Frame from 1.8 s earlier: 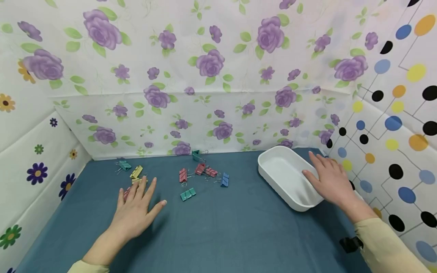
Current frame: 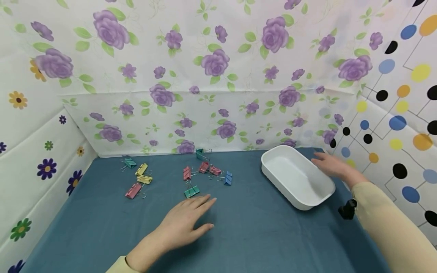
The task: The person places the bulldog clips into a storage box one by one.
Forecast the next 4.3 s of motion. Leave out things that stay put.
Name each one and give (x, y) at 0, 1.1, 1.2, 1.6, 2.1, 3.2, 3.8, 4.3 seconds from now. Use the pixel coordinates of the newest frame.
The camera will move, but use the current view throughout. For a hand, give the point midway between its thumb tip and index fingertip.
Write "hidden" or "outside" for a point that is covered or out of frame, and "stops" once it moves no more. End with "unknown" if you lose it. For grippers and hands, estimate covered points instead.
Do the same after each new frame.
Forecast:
white plastic storage box: (297, 177) (294, 180) (292, 181) (286, 183) (278, 186) (271, 190) stops
left hand: (213, 210) (215, 205) (215, 206) (213, 207) (211, 208) (185, 184) (182, 179) (180, 177)
right hand: (307, 155) (304, 167) (304, 169) (299, 173) (292, 177) (284, 177) stops

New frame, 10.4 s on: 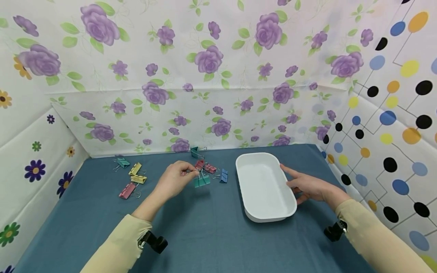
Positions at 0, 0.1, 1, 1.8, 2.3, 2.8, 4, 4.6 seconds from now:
teal bulldog clip: (201, 181) (203, 180) (220, 179) (234, 182) (247, 187) (256, 196) (256, 209) (256, 209)
left hand: (196, 173) (197, 173) (215, 172) (229, 174) (243, 179) (253, 188) (258, 193) (252, 180)

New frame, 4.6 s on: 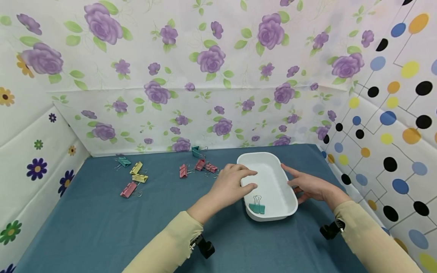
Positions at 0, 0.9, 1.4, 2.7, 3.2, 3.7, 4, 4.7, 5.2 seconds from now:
left hand: (254, 179) (240, 168) (225, 164) (190, 155) (186, 156) (185, 158) (184, 161) (186, 164) (188, 164)

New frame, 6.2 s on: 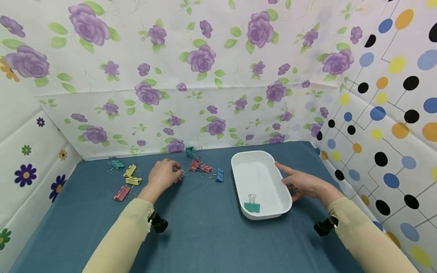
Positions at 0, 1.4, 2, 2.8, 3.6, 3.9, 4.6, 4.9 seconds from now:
pink bulldog clip: (178, 175) (177, 182) (175, 180) (176, 174) (182, 172) (186, 172) (195, 172) (198, 172)
left hand: (179, 169) (174, 172) (172, 170) (173, 165) (179, 164) (183, 164) (191, 164) (194, 165)

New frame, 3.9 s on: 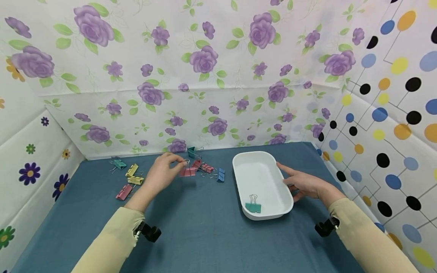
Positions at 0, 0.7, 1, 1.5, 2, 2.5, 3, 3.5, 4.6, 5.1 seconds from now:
pink bulldog clip: (188, 171) (197, 171) (200, 172) (203, 173) (207, 173) (214, 174) (221, 175) (231, 177) (247, 182) (252, 183)
left hand: (184, 164) (193, 164) (196, 165) (199, 166) (204, 166) (211, 167) (218, 167) (228, 168) (245, 172) (249, 174)

